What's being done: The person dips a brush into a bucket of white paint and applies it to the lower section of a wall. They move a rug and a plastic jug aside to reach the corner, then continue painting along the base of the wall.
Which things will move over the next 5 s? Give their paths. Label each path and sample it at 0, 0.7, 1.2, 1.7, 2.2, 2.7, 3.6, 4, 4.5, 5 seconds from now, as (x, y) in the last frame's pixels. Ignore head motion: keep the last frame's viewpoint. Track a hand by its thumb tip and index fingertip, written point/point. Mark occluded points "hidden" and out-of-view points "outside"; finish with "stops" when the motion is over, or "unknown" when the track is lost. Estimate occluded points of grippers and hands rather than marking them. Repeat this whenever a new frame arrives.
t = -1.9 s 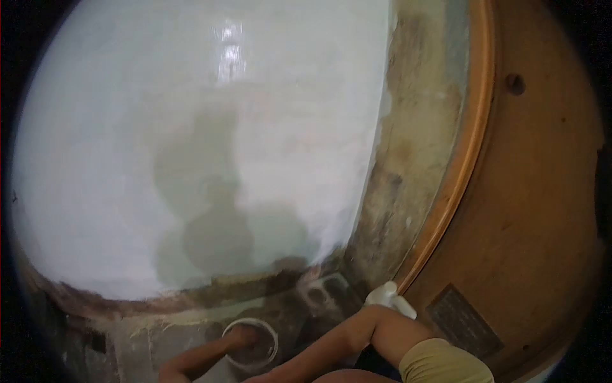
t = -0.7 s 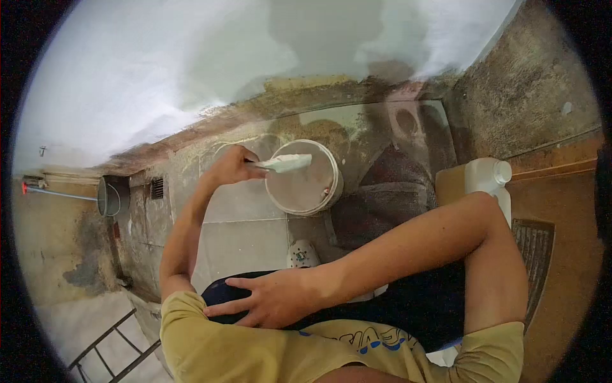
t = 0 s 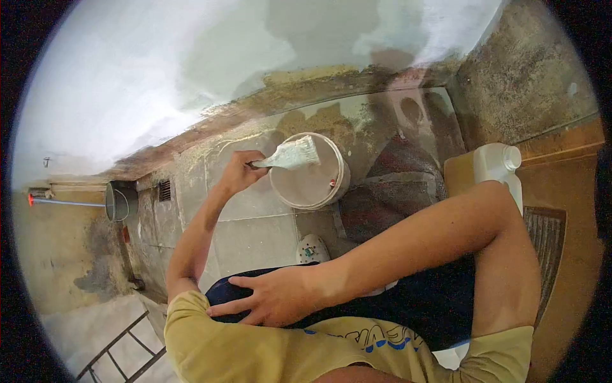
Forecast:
wide paint brush: (289, 155) (270, 93) (274, 91) (277, 89) (278, 97) (252, 101) (273, 92) (197, 120) (270, 96) (192, 149)
left hand: (266, 166)/(265, 160) (262, 106)/(258, 115) (273, 101)/(277, 103) (280, 90)/(282, 93) (270, 112)/(261, 112) (246, 116)/(240, 121) (261, 107)/(253, 110) (199, 132)/(196, 136) (257, 112)/(252, 114) (193, 162)/(191, 169)
right hand: (267, 322)/(251, 323) (271, 322)/(253, 326) (275, 320)/(264, 322) (273, 331)/(259, 332) (272, 329)/(261, 328) (274, 331)/(265, 332) (277, 329)/(267, 331) (269, 328)/(260, 330) stops

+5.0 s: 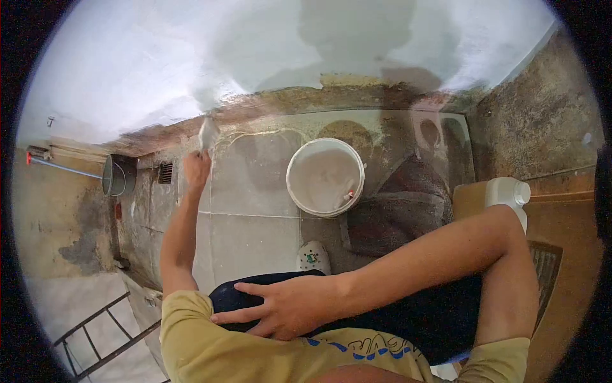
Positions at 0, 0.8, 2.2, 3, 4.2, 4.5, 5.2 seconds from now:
wide paint brush: (207, 135) (332, 173) (321, 181) (313, 188) (248, 207) (237, 216) (230, 225)
white paint bucket: (325, 177) (325, 177) (325, 177) (323, 183) (266, 214) stops
left hand: (206, 149)/(202, 156) (315, 170)/(317, 165) (299, 178)/(299, 168) (304, 182)/(300, 181) (232, 210)/(228, 206) (225, 211)/(220, 225) (225, 220)/(217, 231)
right hand: (279, 336)/(270, 334) (271, 328)/(252, 329) (287, 331)/(269, 332) (358, 191)/(347, 170) (305, 216)/(302, 203) (281, 206)/(271, 186) (231, 216)/(223, 213)

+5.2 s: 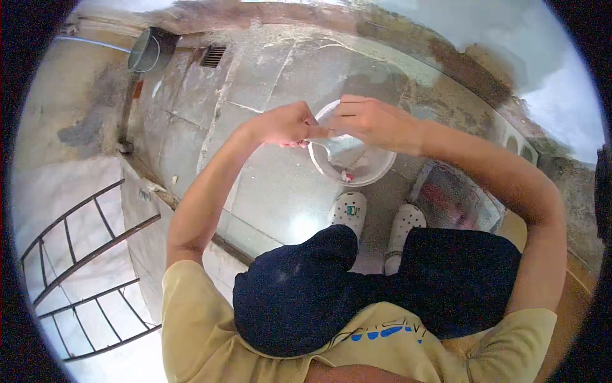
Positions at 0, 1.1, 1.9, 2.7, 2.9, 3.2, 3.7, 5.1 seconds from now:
wide paint brush: (331, 144) (370, 135) (356, 139) (323, 136) (322, 138) (322, 131) (335, 45) (474, 63)
left hand: (327, 135)/(306, 144) (358, 143)/(356, 142) (332, 146)/(330, 139) (286, 142)/(288, 130) (300, 147)/(298, 133) (307, 153)/(300, 149) (315, 67)/(313, 66) (465, 74)/(462, 84)
right hand: (348, 135)/(335, 126) (415, 201)/(416, 199) (424, 206)/(425, 205) (436, 199)/(437, 198) (435, 198)/(435, 198) (433, 199)/(433, 198) (433, 198)/(435, 197) (428, 210)/(430, 209)

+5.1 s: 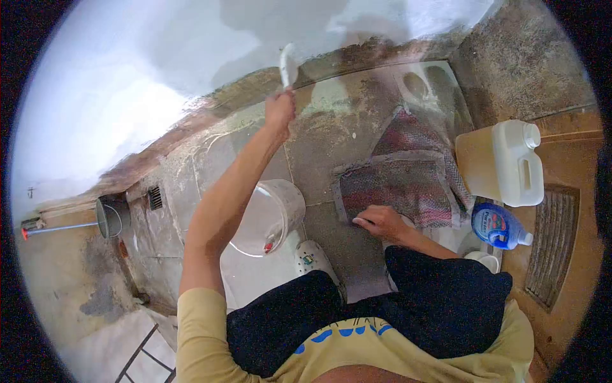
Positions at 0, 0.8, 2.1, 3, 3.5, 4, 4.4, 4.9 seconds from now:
wide paint brush: (288, 68) (249, 85) (341, 57) (277, 70) (240, 86) (271, 74) (182, 116) (225, 99)
left hand: (290, 85)/(295, 96) (261, 99)/(266, 108) (340, 76)/(339, 83) (289, 82)/(288, 90) (244, 101)/(249, 110) (279, 95)/(278, 101) (168, 134)/(177, 129) (219, 119)/(222, 121)
right hand: (358, 220)/(361, 216) (357, 222)/(358, 217) (357, 221)/(358, 218) (355, 215)/(356, 211) (362, 213)/(363, 210) (361, 215)/(364, 212) (362, 210)/(365, 208) (369, 204)/(374, 202)

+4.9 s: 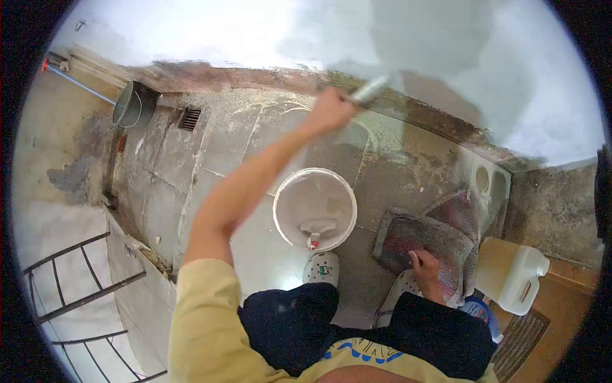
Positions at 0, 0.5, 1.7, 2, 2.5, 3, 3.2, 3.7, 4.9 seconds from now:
wide paint brush: (368, 91) (307, 61) (240, 64) (421, 86) (161, 84) (368, 142) (311, 173) (322, 222) (292, 196)
left hand: (351, 102)/(348, 105) (303, 71)/(302, 78) (252, 73)/(257, 79) (412, 103)/(410, 103) (172, 86)/(175, 90) (341, 148)/(339, 153) (279, 169)/(281, 164) (329, 212)/(326, 209) (270, 217)/(262, 202)
right hand: (411, 253)/(414, 254) (426, 256)/(427, 257) (466, 253)/(470, 250) (416, 235)/(426, 233) (456, 244)/(466, 243) (470, 232)/(478, 230) (469, 255)/(475, 245) (443, 259)/(453, 253) (447, 243)/(451, 236)

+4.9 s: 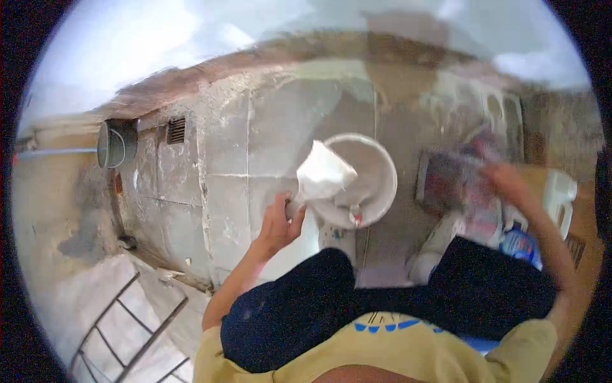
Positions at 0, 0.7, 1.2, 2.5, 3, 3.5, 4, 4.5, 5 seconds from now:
wide paint brush: (320, 175) (164, 93) (196, 61) (199, 55) (132, 88) (316, 6) (153, 103) (356, 190) (373, 184)
left hand: (304, 205)/(290, 191) (173, 105)/(174, 111) (191, 87)/(191, 81) (217, 74)/(213, 74) (144, 95)/(143, 96) (301, 47)/(293, 41) (157, 121)/(159, 125) (339, 193)/(341, 188) (361, 191)/(358, 188)
right hand: (485, 181)/(487, 173) (489, 191)/(490, 182) (492, 203)/(492, 192) (484, 207)/(486, 197) (483, 202)/(486, 190) (475, 180)/(470, 169) (476, 184)/(474, 181) (469, 191)/(467, 183) (465, 180)/(465, 171)

